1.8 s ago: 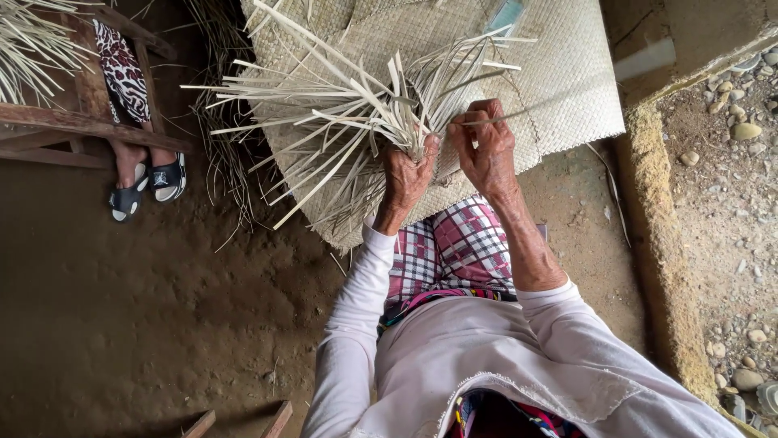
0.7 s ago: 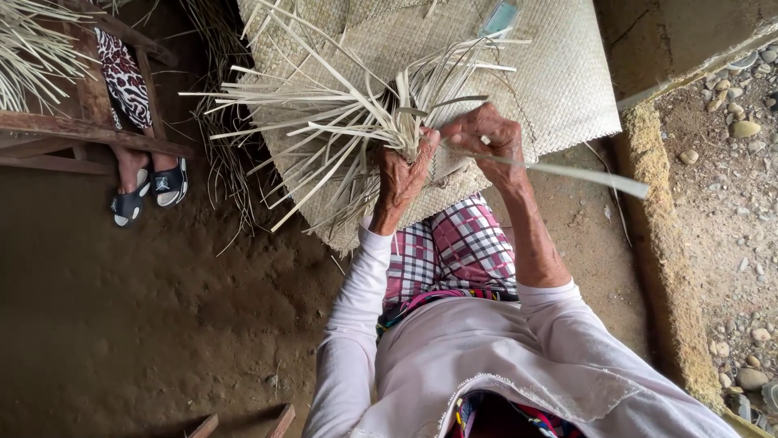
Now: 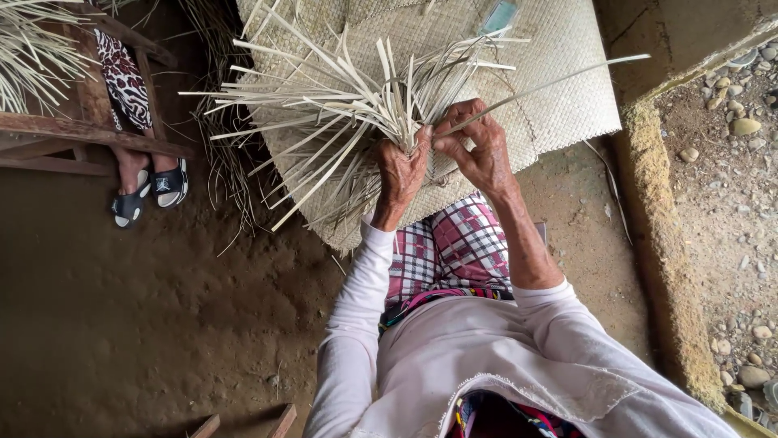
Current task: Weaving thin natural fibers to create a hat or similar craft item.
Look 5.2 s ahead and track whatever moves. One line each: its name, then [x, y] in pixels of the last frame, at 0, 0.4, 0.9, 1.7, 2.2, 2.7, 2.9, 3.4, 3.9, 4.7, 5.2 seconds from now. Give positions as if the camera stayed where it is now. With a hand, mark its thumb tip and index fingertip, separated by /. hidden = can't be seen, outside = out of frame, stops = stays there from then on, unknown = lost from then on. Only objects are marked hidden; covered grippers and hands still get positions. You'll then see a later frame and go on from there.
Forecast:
left hand: [429, 128]/[419, 138] [435, 134]/[430, 135] [427, 128]/[425, 127] [427, 127]/[428, 130] [429, 127]/[422, 134] [426, 120]/[419, 131] [429, 120]/[421, 131] [431, 123]/[420, 133] [434, 130]/[429, 120] [427, 120]/[421, 134] [422, 119]/[413, 124]
right hand: [433, 140]/[437, 132] [452, 110]/[457, 112] [438, 136]/[439, 136] [440, 111]/[442, 112] [434, 99]/[443, 97] [430, 125]/[440, 127] [434, 116]/[441, 122] [450, 102]/[460, 111] [442, 113]/[450, 120] [430, 105]/[437, 105] [427, 116]/[429, 114]

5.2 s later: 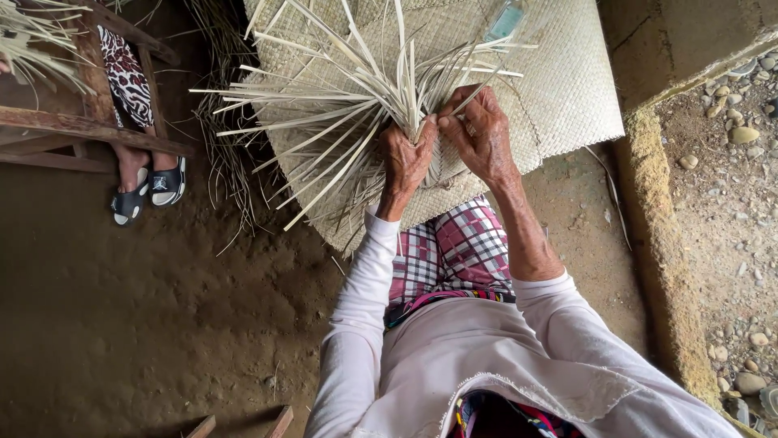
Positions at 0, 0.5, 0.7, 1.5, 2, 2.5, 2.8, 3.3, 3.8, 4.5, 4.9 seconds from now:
left hand: [429, 121]/[420, 127] [440, 124]/[427, 129] [442, 126]/[428, 120] [438, 124]/[436, 117] [429, 122]/[433, 115] [434, 110]/[422, 131] [435, 114]/[426, 131] [439, 113]/[431, 111] [437, 109]/[429, 111] [432, 102]/[424, 107] [433, 104]/[424, 101]
right hand: [437, 119]/[438, 117] [464, 82]/[468, 97] [463, 86]/[468, 107] [441, 115]/[438, 112] [445, 94]/[451, 93] [444, 121]/[446, 116] [448, 100]/[451, 99] [448, 98]/[456, 112] [448, 92]/[455, 92] [440, 123]/[450, 107] [442, 120]/[449, 99]

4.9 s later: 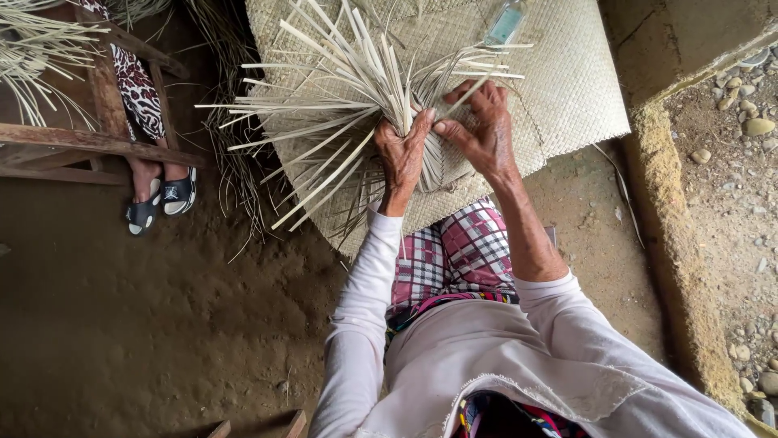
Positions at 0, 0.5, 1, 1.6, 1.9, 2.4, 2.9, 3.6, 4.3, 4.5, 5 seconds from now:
left hand: [430, 110]/[422, 106] [429, 109]/[419, 110] [424, 102]/[421, 111] [428, 105]/[414, 88] [436, 106]/[424, 104] [433, 110]/[431, 114] [427, 111]/[408, 131] [426, 110]/[414, 114] [431, 120]/[419, 125] [433, 117]/[428, 113] [427, 110]/[411, 130]
right hand: [439, 125]/[446, 104] [449, 97]/[452, 98] [443, 101]/[455, 117] [430, 125]/[432, 121] [429, 134]/[433, 123] [437, 104]/[440, 99] [433, 105]/[442, 107] [436, 117]/[446, 115] [465, 88]/[466, 90] [443, 92]/[442, 100] [443, 99]/[446, 102]

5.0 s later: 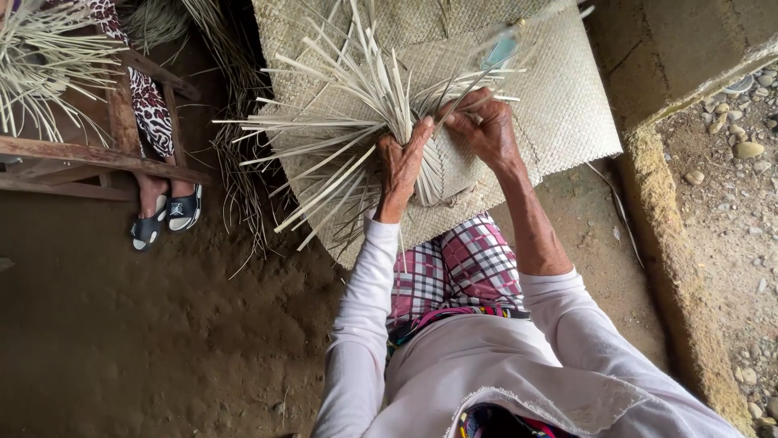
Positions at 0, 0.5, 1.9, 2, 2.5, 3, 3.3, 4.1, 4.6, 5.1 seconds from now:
left hand: [428, 126]/[414, 145] [427, 122]/[417, 138] [429, 120]/[420, 128] [431, 116]/[418, 124] [413, 125]/[404, 130] [427, 123]/[414, 126] [426, 123]/[419, 122] stops
right hand: [444, 116]/[447, 119] [423, 106]/[429, 103] [426, 107]/[431, 103] [416, 103]/[420, 102] [435, 114]/[445, 110] [442, 111]/[437, 111] [433, 107]/[438, 106] [434, 108]/[440, 115] [435, 119]/[439, 123] [437, 111]/[459, 119]

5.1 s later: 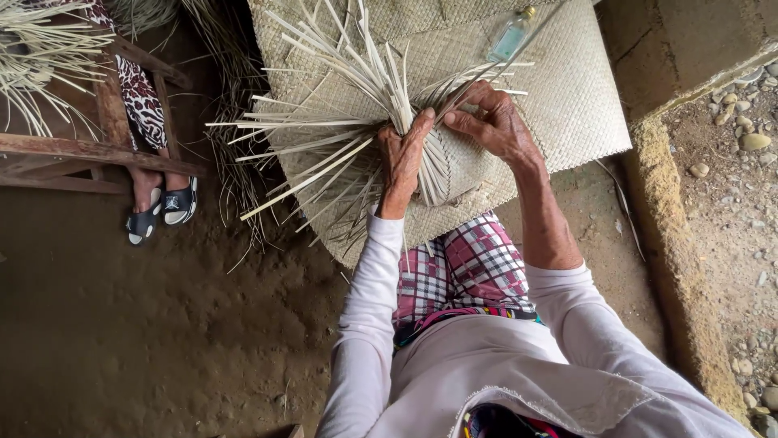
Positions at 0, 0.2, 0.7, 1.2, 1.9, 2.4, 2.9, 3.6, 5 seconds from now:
partly woven straw basket with loose strands: [422, 140] [422, 138] [423, 141] [426, 143] [433, 151] [436, 154] [434, 151] [442, 162] [441, 162]
left hand: [433, 116]/[426, 120] [433, 117]/[432, 117] [428, 126]/[406, 127] [429, 115]/[417, 116] [444, 119]/[426, 137] [464, 155]/[440, 145] [452, 187]/[411, 123] [413, 184]/[425, 186] [455, 197]/[455, 187]
right hand: [445, 116]/[468, 125] [436, 100]/[441, 98] [446, 111]/[445, 111] [454, 93]/[460, 92] [475, 109]/[471, 119] [491, 122]/[476, 122] [494, 151]/[499, 121] [479, 182]/[472, 174] [461, 189]/[466, 181]

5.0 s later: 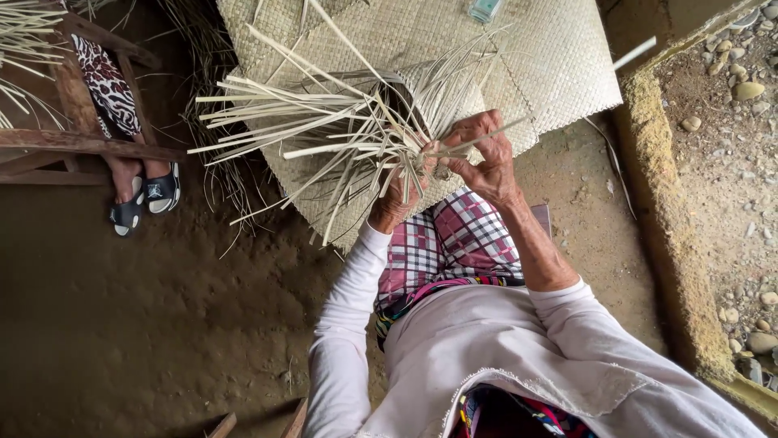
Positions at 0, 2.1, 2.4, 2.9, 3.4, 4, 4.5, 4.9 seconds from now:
left hand: [436, 163]/[436, 153] [395, 151]/[424, 136] [445, 146]/[437, 143] [422, 140]/[419, 124] [415, 136]/[427, 124] [443, 152]/[439, 142] [435, 151]/[430, 147] [435, 146]/[422, 142]
right hand: [440, 153]/[445, 145] [444, 124]/[447, 127] [441, 139]/[445, 135] [481, 95]/[480, 92] [466, 122]/[451, 114] [457, 127]/[456, 125] [441, 121]/[445, 120] [448, 124]/[453, 122]

